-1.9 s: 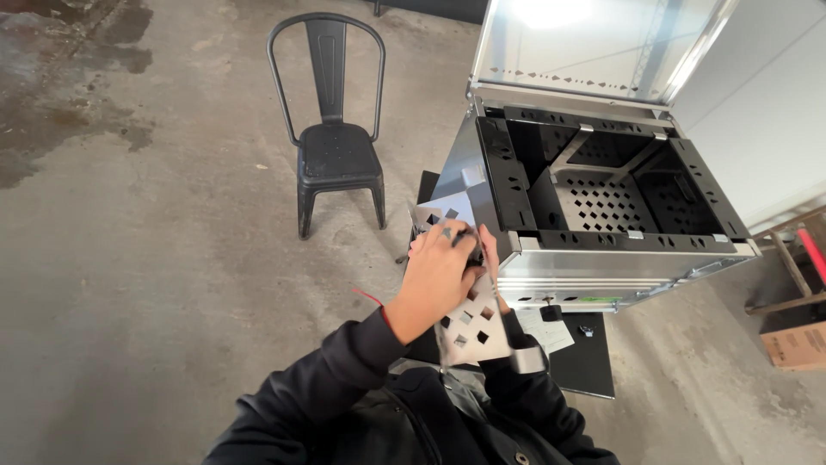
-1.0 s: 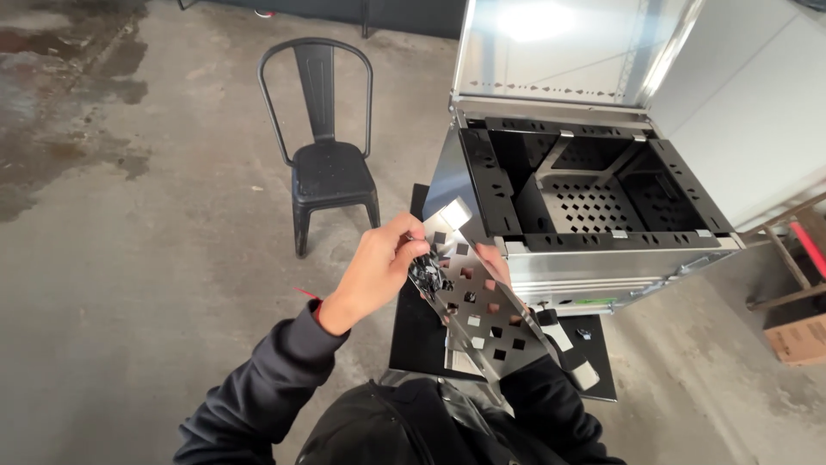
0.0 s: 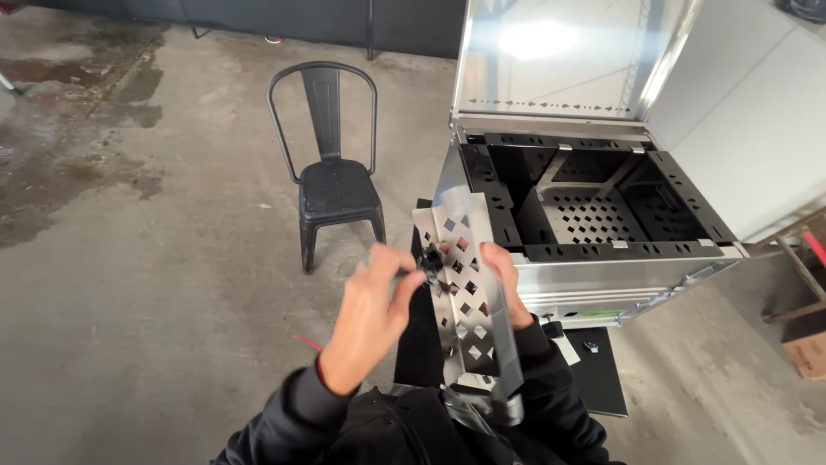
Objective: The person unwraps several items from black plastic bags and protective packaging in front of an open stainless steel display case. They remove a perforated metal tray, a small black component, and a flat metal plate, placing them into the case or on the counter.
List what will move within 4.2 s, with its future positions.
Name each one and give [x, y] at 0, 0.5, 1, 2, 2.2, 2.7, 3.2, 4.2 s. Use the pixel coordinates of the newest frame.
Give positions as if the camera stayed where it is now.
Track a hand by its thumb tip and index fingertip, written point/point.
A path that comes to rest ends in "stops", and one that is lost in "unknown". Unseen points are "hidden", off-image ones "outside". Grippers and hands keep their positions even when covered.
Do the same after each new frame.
narrow perforated metal tray: [465, 294] [445, 298] [462, 292] [400, 366] [396, 352] [461, 306] [486, 185] [552, 200]
crumpled black plastic film: [431, 265] hidden hidden hidden hidden hidden hidden [484, 139]
left hand: [417, 274]/[408, 266] [427, 280]/[422, 252] [349, 245]/[339, 220] [426, 381]/[433, 353] [405, 405]/[407, 377] unknown
right hand: [487, 242]/[448, 246] [450, 257]/[423, 248] [496, 239]/[433, 237] [463, 322]/[432, 283] [464, 324]/[438, 269] [469, 275]/[471, 246] [547, 179]/[575, 170] [563, 221]/[566, 206]

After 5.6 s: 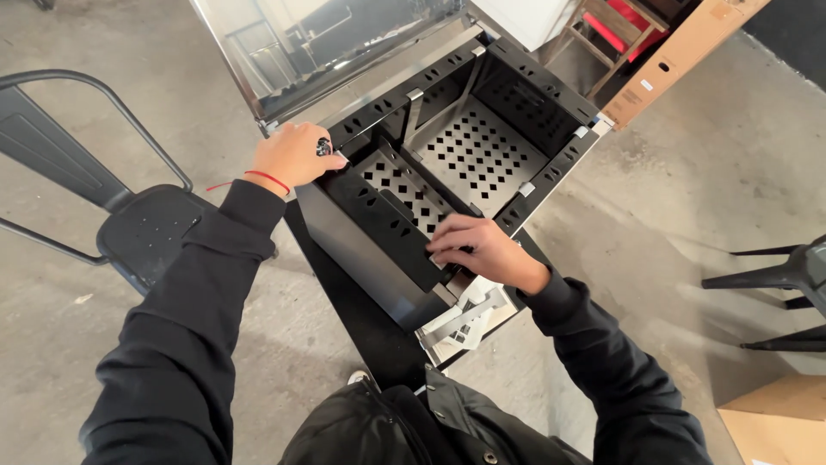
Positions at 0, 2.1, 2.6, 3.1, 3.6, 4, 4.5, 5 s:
narrow perforated metal tray: [403, 194] [434, 167] stops
crumpled black plastic film: [323, 146] hidden [471, 181] hidden hidden hidden hidden hidden
right hand: [438, 261]/[431, 252] [504, 150]/[496, 135] [446, 169]/[431, 156] [389, 177]/[388, 173] [340, 114]/[337, 111] [413, 150]/[409, 148] [410, 166]/[405, 167] [417, 181]/[413, 183]

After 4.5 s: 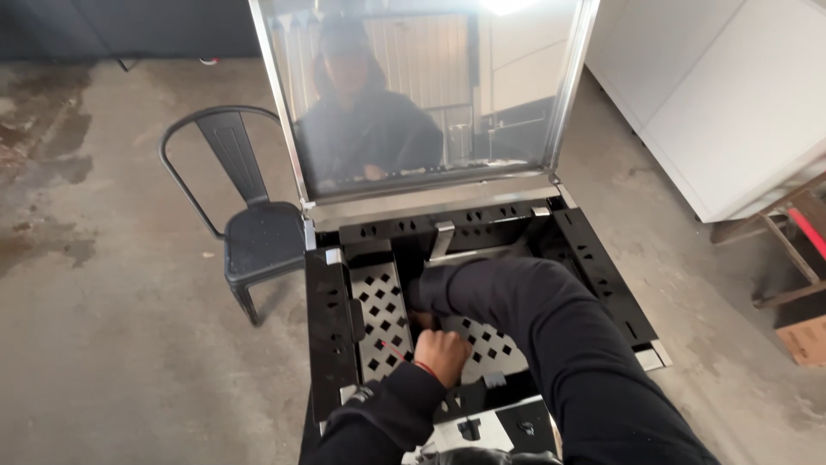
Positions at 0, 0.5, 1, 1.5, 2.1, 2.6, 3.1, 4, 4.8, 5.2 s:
flat metal plate with printed film: hidden hidden hidden hidden hidden [426, 295] [430, 287] [498, 266] outside outside
left hand: [458, 358]/[459, 359] [449, 357]/[439, 360] [441, 347]/[431, 349] [449, 347]/[439, 347] [446, 338]/[440, 342] [454, 336]/[447, 331] [455, 330]/[449, 325] [488, 252]/[491, 251] outside outside
right hand: [412, 291]/[412, 289] [420, 308]/[418, 307] [470, 355]/[441, 316] [474, 353]/[449, 316] [461, 366]/[465, 352] [459, 334]/[438, 310] [452, 332]/[429, 303] [545, 323]/[550, 275] outside/[507, 460] outside

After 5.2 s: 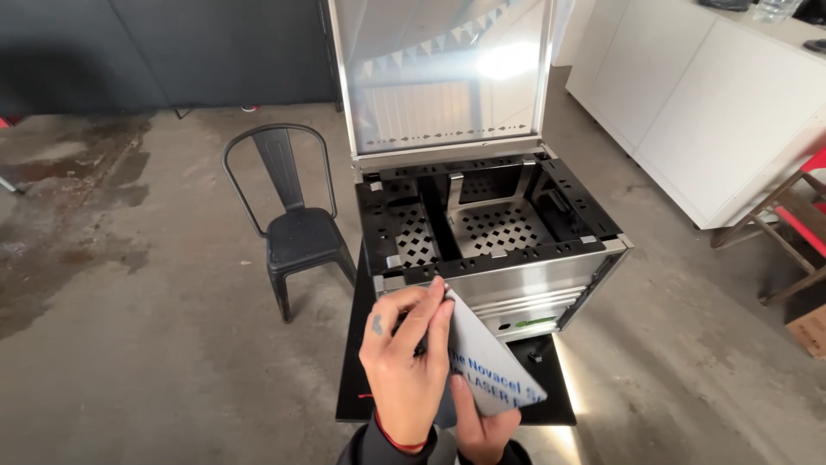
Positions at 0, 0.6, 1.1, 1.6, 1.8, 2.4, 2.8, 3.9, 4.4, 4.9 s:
flat metal plate with printed film: [471, 364] [439, 409] [434, 399] [417, 386] [422, 387] [434, 407] [420, 417] [381, 423] [344, 379] [356, 406]
left hand: [446, 306]/[436, 283] [413, 336]/[407, 330] [417, 318]/[427, 303] [403, 315]/[388, 293] [395, 303]/[391, 297] [415, 341]/[416, 329] [407, 402]/[409, 361] [353, 366]/[355, 362] [313, 320]/[279, 308] [305, 371]/[304, 359]
right hand: [457, 382]/[465, 362] [417, 427]/[432, 412] [437, 407]/[431, 397] [428, 390]/[422, 385] [425, 392]/[420, 389] [493, 383]/[442, 361] [474, 369]/[423, 373] [417, 355]/[378, 370] [367, 335]/[331, 349] [369, 339]/[353, 350]

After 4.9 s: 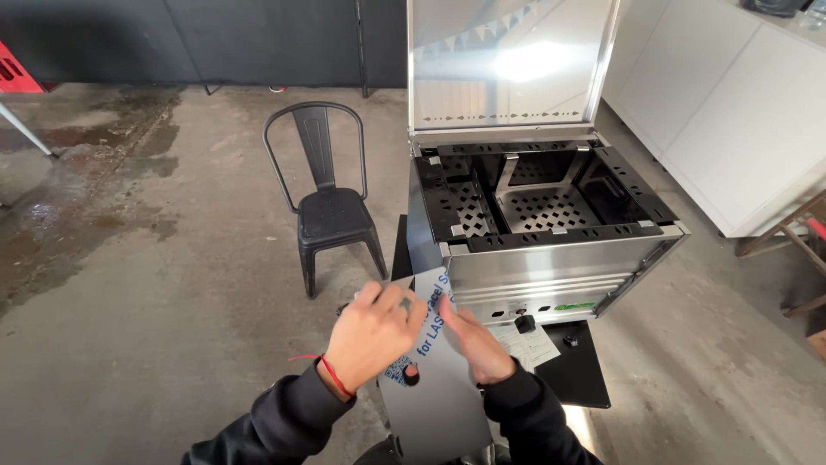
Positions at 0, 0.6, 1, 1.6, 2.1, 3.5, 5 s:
flat metal plate with printed film: [431, 362] [421, 357] [438, 385] [449, 376] [465, 397] [473, 343] [433, 312]
left hand: [404, 319]/[403, 307] [421, 294]/[387, 291] [415, 334]/[416, 328] [458, 322]/[412, 305] [451, 374]/[446, 367] [497, 297]/[487, 289] [478, 351]/[473, 347]
right hand: [448, 300]/[425, 312] [441, 314]/[407, 323] [467, 312]/[428, 326] [472, 309]/[438, 335] [486, 323]/[475, 351] [479, 322]/[486, 309] [475, 320]/[466, 315]

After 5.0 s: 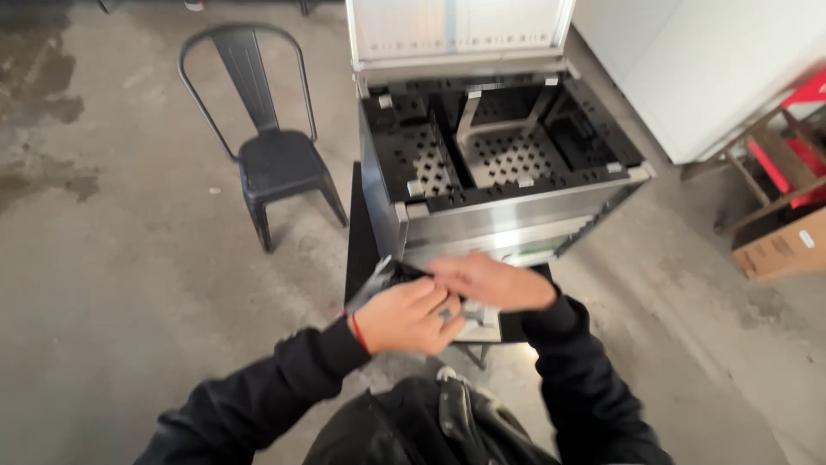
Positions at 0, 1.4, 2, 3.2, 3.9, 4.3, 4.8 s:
flat metal plate with printed film: [394, 276] [457, 243] [442, 289] [471, 290] [523, 277] [611, 303] [817, 325]
crumpled black plastic film: hidden [364, 361] hidden [426, 318] hidden hidden hidden
left hand: [444, 314]/[438, 311] [398, 339]/[370, 337] [473, 328]/[456, 328] [462, 327]/[430, 320] [596, 325]/[533, 264] [651, 294]/[645, 293] outside/[779, 293]
right hand: [439, 281]/[429, 275] [535, 276]/[524, 285] [529, 315]/[521, 315] [491, 312]/[492, 291] [540, 302]/[566, 249] [637, 318]/[647, 279] outside

